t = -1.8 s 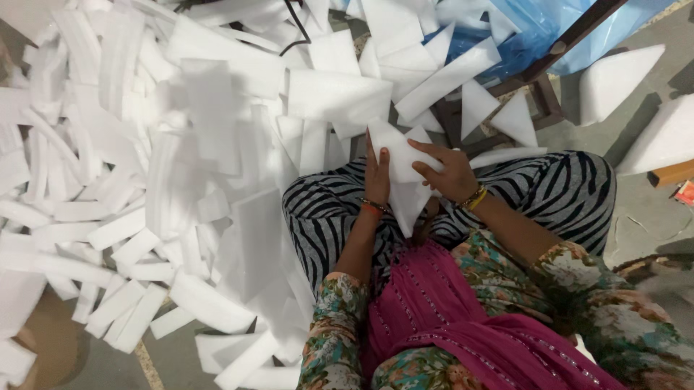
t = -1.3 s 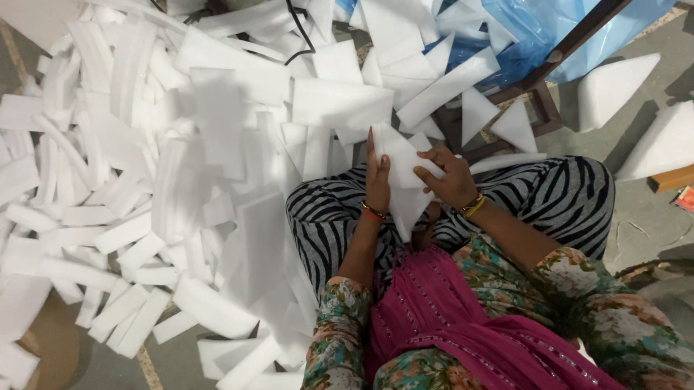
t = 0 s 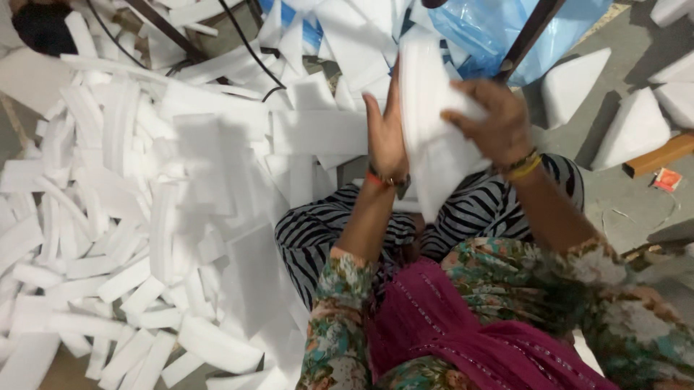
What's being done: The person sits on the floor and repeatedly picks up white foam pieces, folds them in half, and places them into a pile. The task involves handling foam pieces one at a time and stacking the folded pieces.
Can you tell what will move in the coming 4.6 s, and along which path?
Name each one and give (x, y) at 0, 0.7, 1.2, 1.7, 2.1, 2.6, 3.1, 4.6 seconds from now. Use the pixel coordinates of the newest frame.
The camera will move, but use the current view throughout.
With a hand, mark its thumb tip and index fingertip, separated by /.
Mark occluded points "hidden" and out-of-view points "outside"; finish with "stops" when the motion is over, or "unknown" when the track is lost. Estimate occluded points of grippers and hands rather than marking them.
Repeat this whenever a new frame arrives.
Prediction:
layered triangular white foam block: (438, 128) (477, 89) (425, 137) (390, 180) (420, 192) (421, 114) (358, 141) (391, 172)
left hand: (361, 93)/(405, 55) (365, 11)/outside (390, 138)/(369, 84) (373, 165)/(352, 141) (419, 189)/(405, 158) (373, 177)/(363, 170) (371, 172)/(364, 163) (386, 178)/(370, 157)
right hand: (443, 109)/(453, 84) (492, 36)/(509, 1) (439, 149)/(447, 94) (401, 178)/(397, 145) (416, 175)/(412, 150) (442, 141)/(463, 134) (410, 173)/(418, 151) (407, 175)/(401, 149)

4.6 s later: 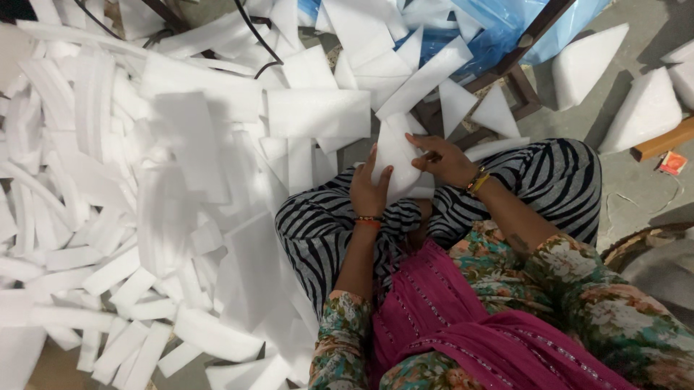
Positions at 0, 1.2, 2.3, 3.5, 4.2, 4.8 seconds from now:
layered triangular white foam block: (397, 160) (402, 159) (436, 166) (473, 80) (489, 110) (420, 185)
left hand: (392, 166)/(375, 144) (389, 167)/(379, 147) (419, 168)/(413, 147) (460, 46)/(454, 23) (480, 104)/(469, 54) (416, 163)/(398, 151)
right hand: (414, 163)/(408, 136) (417, 166)/(413, 138) (457, 173)/(455, 145) (581, 61)/(528, 25) (486, 165)/(530, 74) (426, 180)/(417, 157)

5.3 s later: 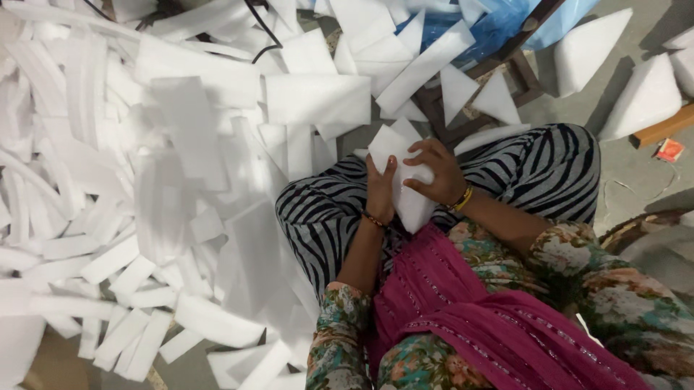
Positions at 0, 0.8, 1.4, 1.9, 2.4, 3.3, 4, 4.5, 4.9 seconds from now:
layered triangular white foam block: (404, 175) (407, 165) (411, 153) (407, 152) (395, 140) (424, 26) (433, 153) (433, 172) (442, 173)
left hand: (392, 157)/(384, 147) (402, 156)/(387, 142) (418, 170)/(398, 149) (412, 166)/(393, 146) (404, 164)/(386, 144) (393, 5)/outside (443, 168)/(422, 135) (444, 188)/(424, 152) (454, 192)/(436, 156)
right hand: (402, 183)/(407, 162) (411, 170)/(431, 165) (428, 135)/(434, 144) (449, 120)/(427, 136) (430, 128)/(413, 136) (445, 118)/(425, 131) (454, 127)/(444, 91) (459, 149)/(449, 118) (489, 134)/(475, 114)

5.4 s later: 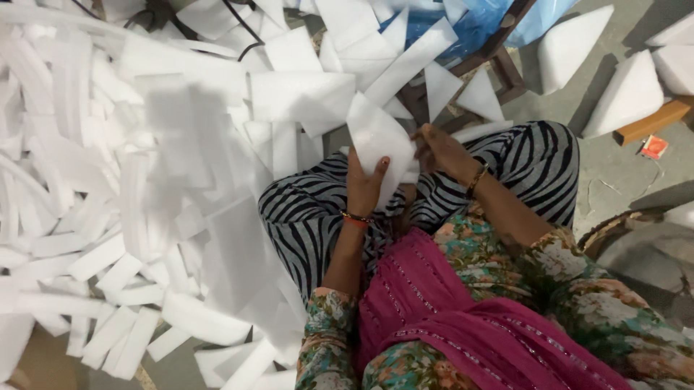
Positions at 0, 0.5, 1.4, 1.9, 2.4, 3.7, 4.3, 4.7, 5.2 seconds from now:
layered triangular white foam block: (381, 143) (421, 129) (384, 146) (395, 150) (397, 150) (409, 162) (415, 161) (421, 147) (416, 39)
left hand: (390, 158)/(373, 142) (385, 159)/(380, 149) (377, 152)/(358, 129) (392, 158)/(376, 128) (400, 157)/(376, 129) (398, 156)/(387, 137) (402, 149)/(399, 137) (411, 130)/(405, 119) (401, 2)/outside
right hand: (422, 125)/(410, 141) (449, 116)/(443, 109) (403, 150)/(404, 112) (411, 145)/(409, 115) (414, 145)/(412, 127) (428, 139)/(418, 130) (444, 148)/(428, 122) (455, 139)/(440, 107) (486, 34)/outside

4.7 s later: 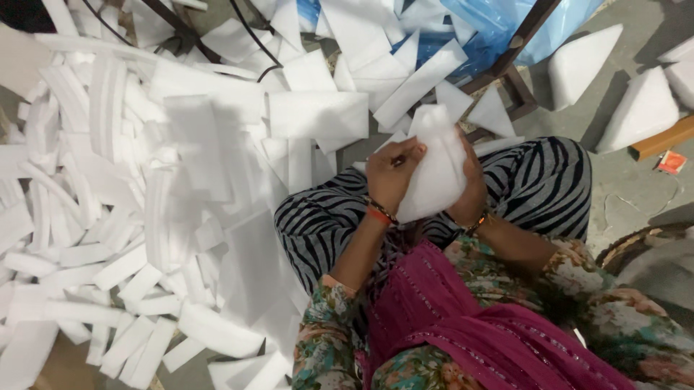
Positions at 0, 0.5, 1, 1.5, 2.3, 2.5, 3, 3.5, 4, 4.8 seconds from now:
layered triangular white foam block: (434, 165) (429, 67) (402, 21) (424, 135) (405, 183) (404, 187) (409, 195) (405, 179) (392, 160) (443, 56)
left hand: (423, 149)/(417, 139) (414, 35)/(411, 22) outside (424, 121)/(407, 104) (410, 181)/(401, 166) (408, 178)/(400, 169) (427, 190)/(405, 178) (413, 180)/(391, 164) (374, 168)/(364, 158) (376, 169)/(380, 166)
right hand: (466, 157)/(451, 127) (493, 61)/(456, 13) outside (427, 141)/(448, 95) (409, 173)/(412, 158) (422, 178)/(414, 164) (435, 160)/(430, 178) (454, 129)/(435, 144) (415, 161)/(410, 137) (491, 53)/(497, 16)

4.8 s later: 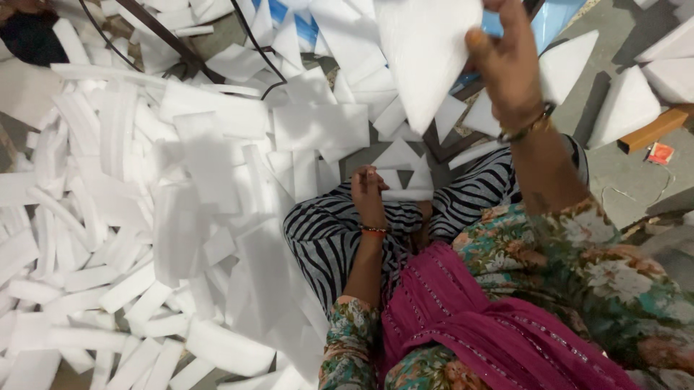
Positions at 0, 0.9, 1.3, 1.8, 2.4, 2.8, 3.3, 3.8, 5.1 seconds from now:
layered triangular white foam block: (427, 49) (380, 185) (374, 204) (374, 192) (375, 183) (374, 181) (374, 180) (374, 181) hidden
left hand: (369, 169)/(372, 166) (400, 195)/(396, 187) (375, 194)/(372, 191) (373, 182)/(374, 182) (375, 173)/(376, 174) (372, 172)/(375, 171) (366, 171)/(372, 169) stops
right hand: (472, 41)/(475, 8) (395, 185)/(394, 174) (388, 218)/(380, 192) (387, 212)/(381, 181) (387, 199)/(382, 169) (389, 202)/(382, 163) (388, 201)/(382, 162) (389, 198)/(383, 161) (398, 113)/(395, 86)

